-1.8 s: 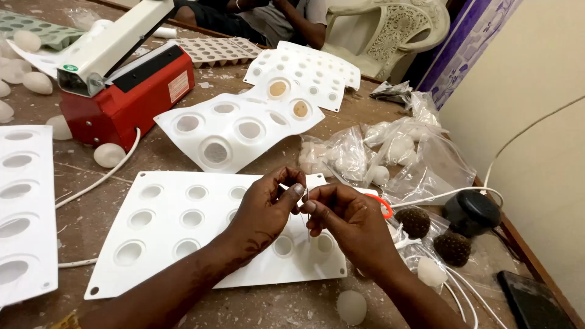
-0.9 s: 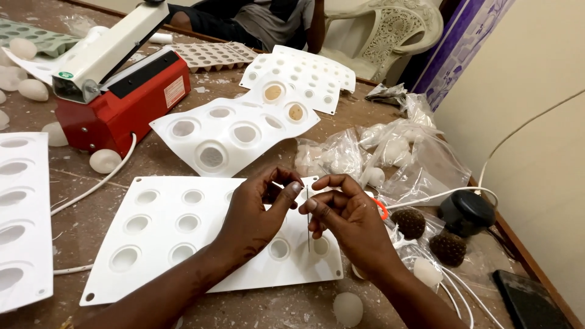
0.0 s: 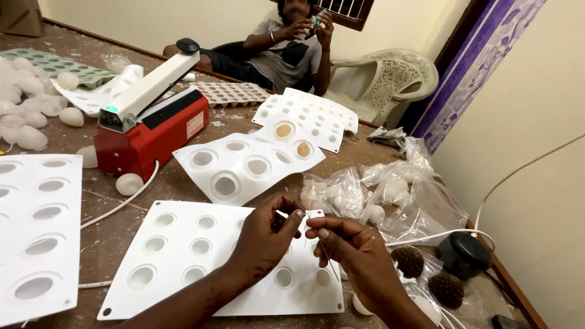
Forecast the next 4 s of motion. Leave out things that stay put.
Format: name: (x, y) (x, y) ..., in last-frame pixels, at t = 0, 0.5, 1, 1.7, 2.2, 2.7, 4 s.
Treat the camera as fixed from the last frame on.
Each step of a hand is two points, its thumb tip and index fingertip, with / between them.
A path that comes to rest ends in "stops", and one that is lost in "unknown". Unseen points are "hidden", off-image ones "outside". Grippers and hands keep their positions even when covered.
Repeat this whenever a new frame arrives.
long metal needle: (326, 256) (337, 236) (344, 224) (354, 208) (347, 202) hidden (344, 213)
short white wick thread: (306, 215) (308, 223) (313, 225) (318, 230) (328, 230) (340, 236) (351, 242)
left hand: (301, 214)/(300, 215) (303, 217)/(301, 217) (306, 220)/(301, 219) (309, 232)/(308, 230) (317, 225)/(324, 235) (318, 236)/(321, 238) (326, 319)/(331, 246)
right hand: (324, 232)/(311, 224) (320, 238)/(317, 228) (327, 229)/(322, 219) (339, 219)/(332, 215) (336, 221)/(329, 215) (360, 209)/(353, 204) (361, 210)/(356, 203)

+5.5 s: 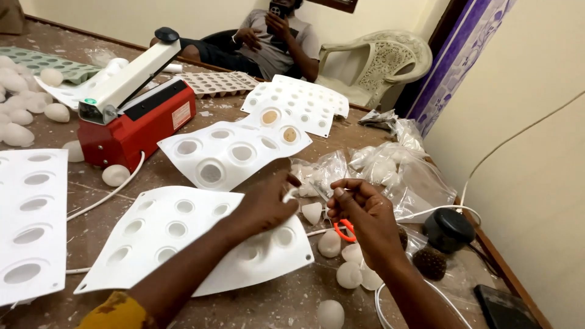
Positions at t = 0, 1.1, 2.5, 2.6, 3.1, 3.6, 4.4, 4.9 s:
long metal needle: (323, 195) (293, 209) (294, 215) (294, 214) (296, 212) stops
short white wick thread: (333, 228) (306, 258) (309, 262) (310, 262) (312, 261) (314, 261) (310, 267) (306, 262)
left hand: (294, 204)/(293, 186) (257, 180)/(267, 170) (264, 179)/(272, 171) (265, 179)/(272, 171) (268, 177)/(274, 169) (267, 176)/(273, 168) (277, 188)/(286, 183) (289, 196)/(298, 191)
right hand: (341, 191)/(335, 188) (302, 228)/(296, 233) (306, 230)/(297, 234) (306, 230)/(297, 233) (308, 230)/(299, 233) (307, 228)/(298, 232) (309, 227)/(298, 230) (309, 224)/(299, 229)

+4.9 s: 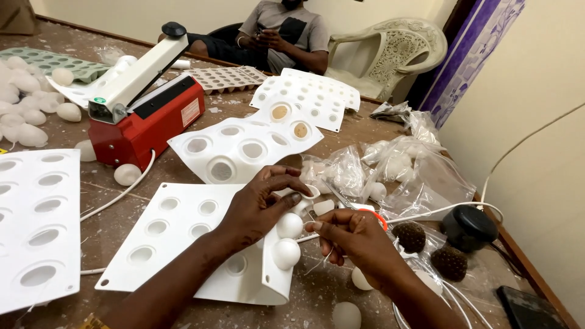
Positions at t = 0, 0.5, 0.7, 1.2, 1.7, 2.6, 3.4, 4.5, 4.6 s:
white silicone mold with fifteen round cavities: (212, 239) (219, 240) (224, 241) stops
short white wick thread: (318, 264) (320, 229) (329, 225) (334, 227) (334, 224) hidden hidden hidden hidden
left hand: (300, 198)/(309, 192) (312, 216)/(320, 205) (304, 194)/(305, 183) (307, 211)/(309, 187) (307, 212)/(304, 197) (313, 215)/(314, 205) (302, 205)/(298, 196) (308, 209)/(306, 198) (305, 207)/(304, 195)
right hand: (321, 225)/(310, 230) (320, 223)/(315, 229) (325, 221)/(317, 222) (326, 222)/(318, 219) (335, 221)/(325, 207) (323, 213)/(320, 195) (312, 222)/(315, 200) (318, 221)/(315, 202) (320, 218)/(320, 199)

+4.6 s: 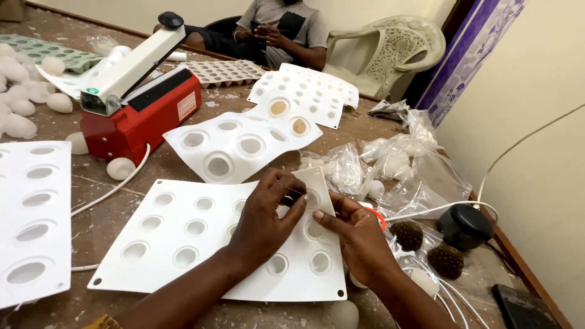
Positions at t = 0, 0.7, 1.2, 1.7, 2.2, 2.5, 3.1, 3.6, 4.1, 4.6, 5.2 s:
long metal needle: hidden (288, 182) (265, 172) (269, 170) (301, 198) hidden hidden hidden hidden hidden (426, 195)
left hand: (305, 203)/(304, 191) (298, 191)/(297, 181) (282, 178)/(281, 174) (277, 173)/(278, 172) (303, 212)/(301, 198) (312, 227)/(311, 210) (316, 236)/(319, 224) (315, 235)/(317, 224) (356, 239)/(360, 226) (386, 245)/(382, 233) (384, 247)/(379, 237)
right hand: (319, 215)/(318, 195) (324, 214)/(321, 197) (324, 214)/(316, 198) (334, 211)/(329, 192) (312, 219)/(307, 201) (332, 204)/(332, 197) (401, 221)/(400, 215) (396, 236)/(392, 234) (396, 227)/(400, 225) (400, 228)/(400, 225) (417, 192)/(419, 189)

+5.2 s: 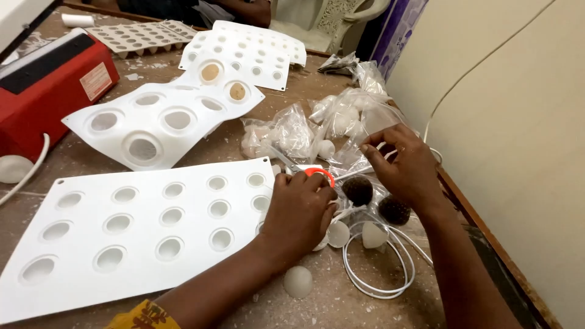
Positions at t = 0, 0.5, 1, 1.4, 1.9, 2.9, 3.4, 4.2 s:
long metal needle: (375, 151) (341, 157) (336, 164) (331, 161) (306, 162) hidden hidden (296, 180)
short white wick thread: hidden (309, 175) (309, 177) (291, 173) (289, 177) (288, 181) (288, 183) (277, 169)
left hand: (335, 211)/(328, 201) (308, 186)/(310, 166) (302, 186)/(303, 181) (281, 173)/(282, 167) (283, 184)/(287, 174) (280, 184)/(277, 175) (278, 186)/(277, 172) (269, 162)/(257, 143)
right hand: (365, 149)/(368, 144) (330, 160)/(331, 159) (327, 167)/(327, 165) (335, 164)/(328, 158) (303, 173)/(303, 159) (298, 179)/(290, 173) (300, 178)/(296, 180) (309, 169)/(302, 170)

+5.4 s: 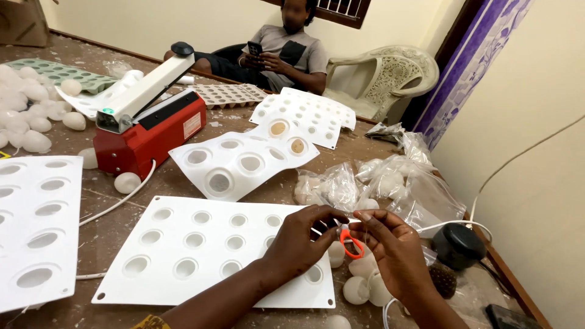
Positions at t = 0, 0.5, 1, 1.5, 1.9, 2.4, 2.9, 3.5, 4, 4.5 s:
long metal needle: (352, 217) (341, 242) (339, 241) (339, 241) (338, 240) hidden hidden hidden (335, 239) (339, 241)
right hand: (369, 218)/(361, 215) (356, 223)/(356, 222) (355, 224)/(355, 220) (350, 228)/(353, 224) (351, 228)/(354, 224) (349, 228)/(351, 221) (346, 230)/(347, 220) (350, 229)/(351, 219) (355, 227)/(350, 219) (350, 229)/(351, 225)

